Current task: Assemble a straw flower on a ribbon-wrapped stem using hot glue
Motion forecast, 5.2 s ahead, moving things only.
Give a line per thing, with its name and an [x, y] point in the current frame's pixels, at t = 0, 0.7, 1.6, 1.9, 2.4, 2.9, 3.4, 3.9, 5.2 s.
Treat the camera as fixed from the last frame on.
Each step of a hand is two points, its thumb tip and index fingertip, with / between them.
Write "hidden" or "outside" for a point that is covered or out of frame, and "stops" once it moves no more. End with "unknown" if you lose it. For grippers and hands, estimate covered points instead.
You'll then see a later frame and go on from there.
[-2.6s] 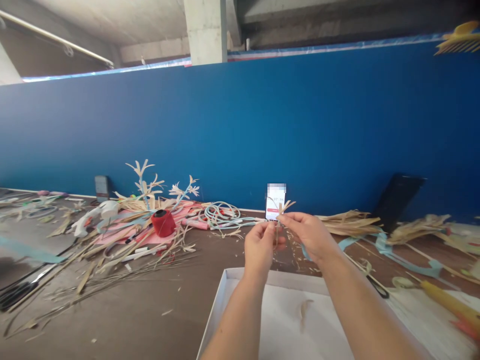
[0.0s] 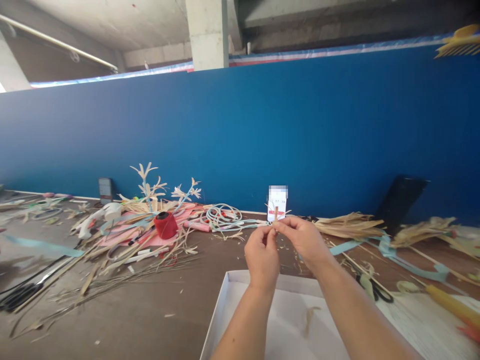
straw flower on a thin stem: [275, 220] [280, 222] [274, 223] [272, 224] [273, 219] [278, 227] [291, 214] [284, 221] [274, 219]
long light blue ribbon: [345, 246] [348, 246] [347, 244] [343, 245] [348, 244] [371, 241] [377, 248] [374, 251] [362, 252]
left hand: [274, 229]/[277, 231] [280, 227]/[283, 230] [273, 227]/[275, 230] [272, 227]/[274, 230] [269, 230]/[272, 228] [271, 239]/[275, 227] [282, 223]/[286, 222] [285, 228]/[289, 231] [275, 225]/[276, 228]
right hand: [276, 222]/[274, 226] [280, 222]/[277, 229] [278, 226]/[274, 227] [278, 226]/[273, 228] [273, 223]/[272, 225] [284, 231]/[277, 229] [293, 212]/[286, 216] [287, 221]/[285, 231] [279, 226]/[275, 228]

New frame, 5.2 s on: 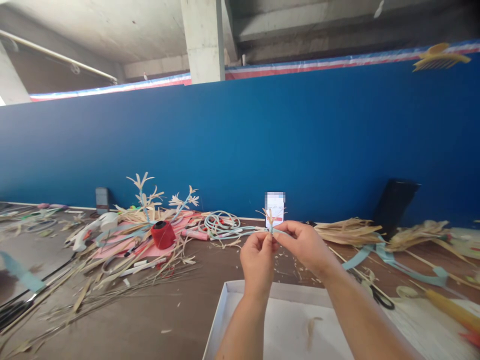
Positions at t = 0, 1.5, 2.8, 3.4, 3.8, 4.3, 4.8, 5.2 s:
straw flower on a thin stem: [271, 227] [276, 224] stops
left hand: [272, 233]/[274, 236] [281, 235]/[285, 238] [284, 237]/[290, 239] [281, 235]/[282, 238] [279, 235]/[281, 240] [280, 235]/[281, 239] [281, 236]/[286, 237] [281, 236]/[285, 240]
right hand: [276, 234]/[272, 236] [278, 228]/[276, 235] [280, 228]/[280, 238] [283, 220]/[273, 230] [277, 230]/[279, 239] stops

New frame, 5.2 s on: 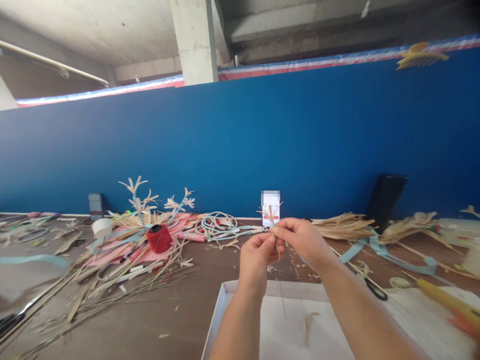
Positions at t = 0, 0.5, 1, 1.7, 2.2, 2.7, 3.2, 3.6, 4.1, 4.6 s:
left hand: [275, 234]/[280, 238] [273, 232]/[275, 234] [273, 232]/[274, 235] [273, 233]/[273, 236] [269, 234]/[271, 236] [269, 234]/[271, 235] [274, 235]/[274, 233] [274, 234]/[277, 236] [270, 233]/[272, 234] [268, 234]/[270, 234]
right hand: [273, 228]/[274, 236] [276, 217]/[269, 225] [275, 227]/[272, 233] [275, 230]/[270, 234] [270, 232]/[266, 234] [264, 229]/[266, 233] [273, 226]/[271, 233] [272, 226]/[271, 236] [273, 227]/[270, 235] [272, 232]/[268, 235]

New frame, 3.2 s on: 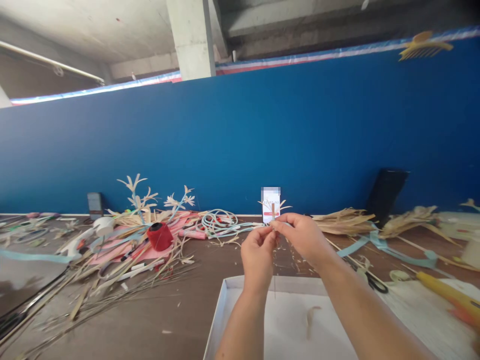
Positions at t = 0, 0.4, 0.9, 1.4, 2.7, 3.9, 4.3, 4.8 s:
long light blue ribbon: [354, 247] [355, 247] [355, 247] [354, 245] [354, 245] [345, 242] [353, 241] [358, 246]
left hand: [276, 230]/[275, 229] [275, 230]/[278, 232] [271, 229]/[273, 230] [270, 229]/[271, 230] [271, 233]/[275, 234] [267, 234]/[271, 234] [279, 233]/[280, 231] [280, 236]/[283, 236]
right hand: [274, 222]/[272, 229] [273, 222]/[273, 232] [274, 223]/[271, 231] [274, 228]/[269, 231] [276, 228]/[272, 229] [268, 229]/[270, 232] [277, 223]/[279, 231] [278, 226]/[282, 234]

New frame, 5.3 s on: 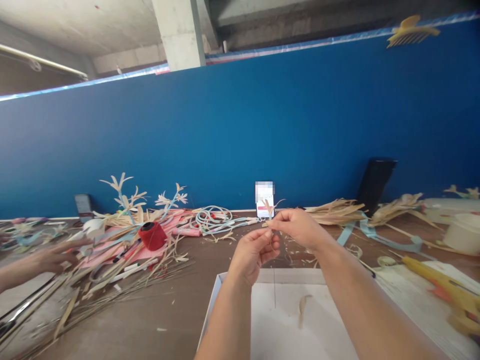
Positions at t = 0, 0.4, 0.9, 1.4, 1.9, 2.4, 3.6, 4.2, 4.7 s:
straw flower on a thin stem: [271, 217] [268, 217] [268, 216] [268, 217] [264, 219] [263, 218] [260, 218] stops
long light blue ribbon: [345, 235] [343, 234] [343, 233] [343, 233] [340, 232] [340, 231] [337, 230] stops
left hand: [272, 231]/[276, 232] [271, 231]/[273, 233] [271, 231]/[273, 233] [266, 229]/[271, 232] [267, 230]/[270, 233] [264, 226]/[269, 228] [264, 226]/[264, 230] [264, 227]/[262, 219] [258, 226]/[261, 221]
right hand: [269, 222]/[275, 228] [268, 223]/[272, 229] [268, 223]/[272, 231] [269, 223]/[272, 231] [267, 225]/[267, 232] [268, 213]/[269, 229] [265, 221]/[264, 226] [265, 221]/[260, 221] [263, 221]/[263, 226]

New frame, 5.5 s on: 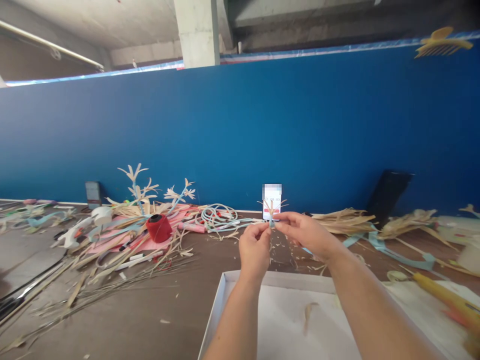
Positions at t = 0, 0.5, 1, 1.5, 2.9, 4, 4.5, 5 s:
straw flower on a thin stem: [271, 220] [278, 223] [279, 225] [278, 224] [278, 222] [282, 222] stops
left hand: [271, 228]/[273, 223] [277, 231]/[279, 227] [279, 232]/[279, 230] [276, 232]/[278, 230] [276, 229]/[274, 230] [280, 230]/[279, 233] stops
right hand: [279, 223]/[273, 217] [282, 246]/[278, 235] [283, 230]/[278, 230] [282, 236]/[280, 231] [281, 229]/[279, 229] [277, 223]/[273, 224] [277, 222]/[273, 223] [285, 226]/[279, 228]

